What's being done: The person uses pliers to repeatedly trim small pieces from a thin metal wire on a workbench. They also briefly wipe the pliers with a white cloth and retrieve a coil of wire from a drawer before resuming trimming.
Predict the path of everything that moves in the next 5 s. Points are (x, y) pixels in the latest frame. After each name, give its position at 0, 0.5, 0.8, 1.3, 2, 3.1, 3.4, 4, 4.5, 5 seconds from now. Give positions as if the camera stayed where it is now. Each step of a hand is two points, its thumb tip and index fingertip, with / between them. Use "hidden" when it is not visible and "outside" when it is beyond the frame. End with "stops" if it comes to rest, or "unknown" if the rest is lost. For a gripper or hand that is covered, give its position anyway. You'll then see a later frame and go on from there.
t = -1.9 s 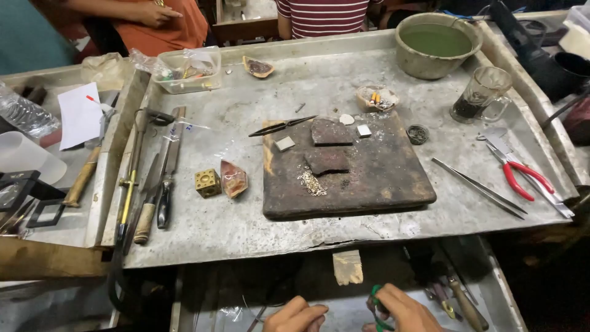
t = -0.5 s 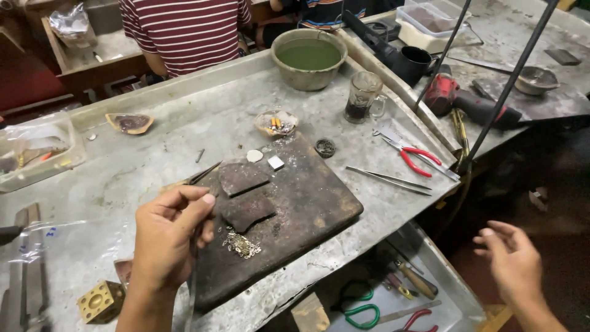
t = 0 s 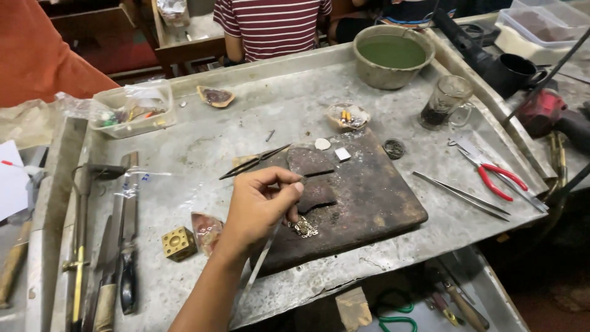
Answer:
red and yellow handled shears: hidden hidden hidden outside (588, 298) (396, 231) (370, 228) (365, 234) stops
thin flat metal wire strip: (262, 256) (268, 248) (263, 247) (262, 225) (259, 255) (267, 252) (263, 251) (269, 247) (268, 248) (272, 245)
left hand: (301, 187)/(304, 188) (300, 185)/(302, 180) (291, 185)/(292, 182) (281, 180)/(277, 175) (301, 184)/(300, 185) (308, 193)/(305, 198) (305, 191)/(301, 198) (307, 195)/(307, 202) (307, 196)/(310, 202) (311, 193)/(311, 201)

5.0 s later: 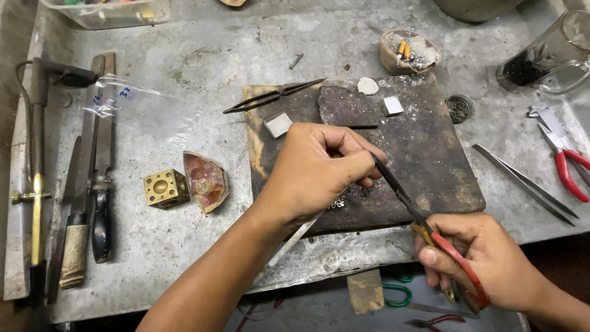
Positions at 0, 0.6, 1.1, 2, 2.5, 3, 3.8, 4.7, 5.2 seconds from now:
red and yellow handled shears: (424, 227) (423, 225) (422, 224) (422, 225) (422, 225) (422, 224) (422, 224) (418, 205) (425, 208)
thin flat metal wire strip: (305, 227) (304, 223) (308, 220) (308, 221) (308, 221) (306, 221) (304, 223) (295, 223) (291, 235)
left hand: (370, 166)/(371, 179) (366, 162)/(367, 176) (368, 158)/(369, 173) (369, 158)/(366, 174) (371, 158)/(367, 174) (372, 158)/(370, 173) (367, 163)/(371, 174) (351, 149)/(336, 161) (352, 164)/(339, 177)
right hand: (415, 253)/(427, 265) (413, 250)/(435, 276) (410, 249)/(434, 274) (410, 248)/(434, 272) (412, 248)/(430, 269) (409, 249)/(433, 273) (411, 248)/(433, 269) (404, 220)/(448, 260) (414, 222)/(450, 260)

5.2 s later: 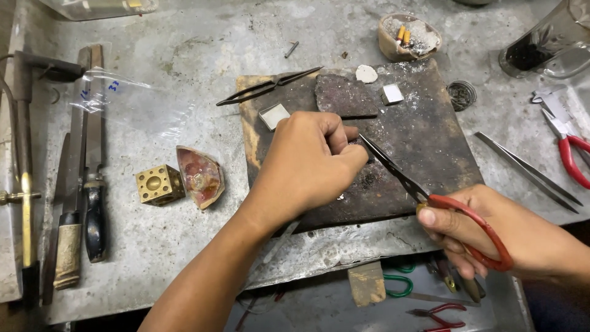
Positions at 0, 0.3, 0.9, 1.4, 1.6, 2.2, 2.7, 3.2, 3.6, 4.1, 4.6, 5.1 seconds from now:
red and yellow handled shears: (426, 199) (427, 201) (433, 207) (472, 169) (480, 170) (489, 173) (446, 163) (443, 164) (467, 173) (510, 197) (511, 190) (504, 190)
thin flat metal wire strip: (289, 231) (285, 233) (283, 231) (282, 234) (282, 236) (288, 242) (289, 247) (289, 243) (294, 218) (292, 234) (285, 258) (277, 300)
left hand: (350, 156)/(337, 169) (348, 161)/(335, 173) (343, 156)/(326, 167) (341, 159)/(331, 171) (341, 158)/(329, 168) (345, 163)/(332, 173) (352, 174)/(336, 185) (346, 166)/(329, 179) (338, 141)/(321, 153) (337, 156)/(323, 168) (344, 177)/(331, 167) (279, 209)/(274, 228)
right hand: (414, 214)/(452, 251) (414, 213)/(455, 253) (422, 237)/(472, 243) (471, 177)/(530, 183) (462, 189)/(539, 187) (474, 189)/(548, 189) (448, 185)/(497, 166) (440, 192)/(498, 168) (473, 192)/(513, 182) (484, 217)/(541, 239) (484, 205)/(523, 215) (478, 205)/(521, 217)

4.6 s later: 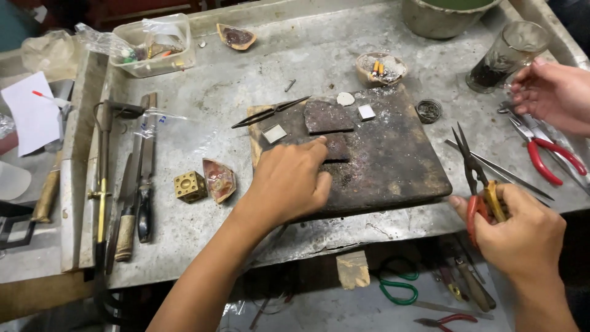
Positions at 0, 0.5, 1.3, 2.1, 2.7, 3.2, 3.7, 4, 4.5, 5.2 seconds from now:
red and yellow handled shears: (479, 187) (473, 188) (474, 183) (368, 282) outside outside outside outside (306, 315) (362, 331)
thin flat metal wire strip: (276, 236) (259, 251) (263, 265) (265, 320) hidden hidden hidden hidden hidden hidden
shallow wooden drawer: hidden hidden hidden hidden hidden hidden (352, 280) (355, 292) stops
crumpled white cloth: hidden hidden hidden hidden hidden hidden (428, 264) (428, 264) (431, 256) (374, 305)
left hand: (319, 173)/(311, 167) (261, 187)/(257, 198) (300, 183)/(298, 159) (318, 320)/(317, 319) outside outside outside outside outside/(319, 324) outside
right hand: (457, 202)/(493, 210) (452, 203)/(492, 212) (454, 198)/(493, 216) (367, 321)/(397, 268) outside (400, 239)/(386, 223) (421, 264)/(400, 254) (423, 324)/outside (444, 273)/(446, 272) (383, 303)/(375, 292)

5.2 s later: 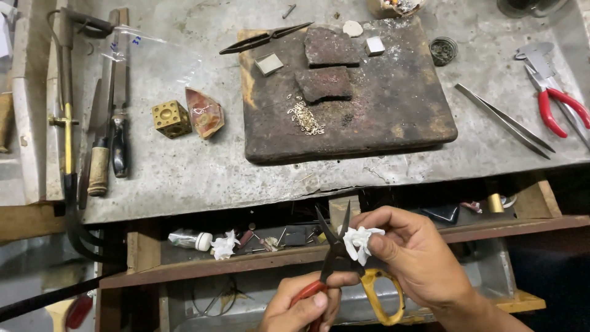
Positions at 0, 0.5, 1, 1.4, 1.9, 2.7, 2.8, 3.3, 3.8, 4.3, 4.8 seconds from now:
red and yellow handled shears: (345, 270) (352, 270) (367, 291) (356, 269) (363, 260) (359, 247) (351, 243) (339, 235) (336, 239) (333, 263) (332, 275)
crumpled white cloth: (361, 243) (360, 246) (494, 161) (395, 257) (393, 263) (395, 243) (383, 240) (375, 241) (370, 240) (377, 245) (414, 213)
left hand: (325, 295)/(359, 275) (345, 294)/(369, 282) (352, 305)/(375, 295) (341, 289)/(369, 288) (366, 286)/(371, 248) (392, 282)/(363, 223) (385, 277)/(352, 219) (371, 267)/(331, 229) (371, 271)/(335, 242) (370, 278)/(338, 249) (361, 285)/(353, 284)
right hand: (369, 244)/(360, 235) (359, 241)/(382, 216) (493, 165)/(518, 147) (398, 248)/(400, 241) (382, 268)/(400, 259) (401, 258)/(409, 229) (390, 254)/(391, 225) (394, 247)/(389, 243) (372, 248)/(368, 230) (369, 252)/(355, 250) (424, 215)/(415, 202)

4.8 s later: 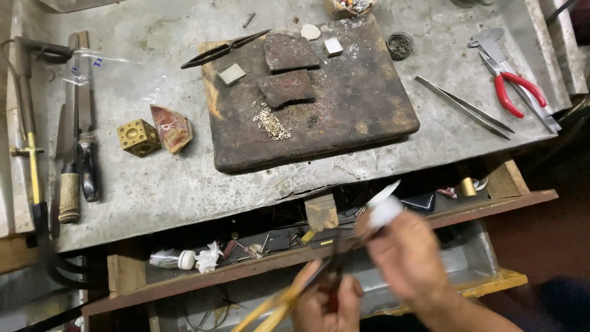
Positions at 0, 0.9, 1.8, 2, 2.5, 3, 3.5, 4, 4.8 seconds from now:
red and yellow handled shears: (313, 277) (311, 278) (321, 266) (340, 265) (336, 263) (337, 270) (338, 263) (356, 252) (337, 266)
crumpled white cloth: (383, 207) (353, 249) (394, 231) (394, 229) (389, 251) (331, 260) (321, 249) (429, 218) (350, 246)
left hand: (342, 283)/(334, 282) (347, 280)/(310, 264) (318, 319)/(324, 267) (318, 298)/(347, 282) (327, 288)/(352, 261) (334, 278)/(338, 301) (336, 272)/(340, 295) (339, 272)/(343, 293) (334, 278)/(353, 282)
right hand: (398, 207)/(389, 195) (342, 252)/(338, 256) (414, 222)/(420, 224) (424, 241)/(424, 212) (404, 246)/(406, 235) (342, 261)/(343, 247) (339, 250)/(336, 239) (442, 216)/(440, 210) (346, 243)/(355, 226)

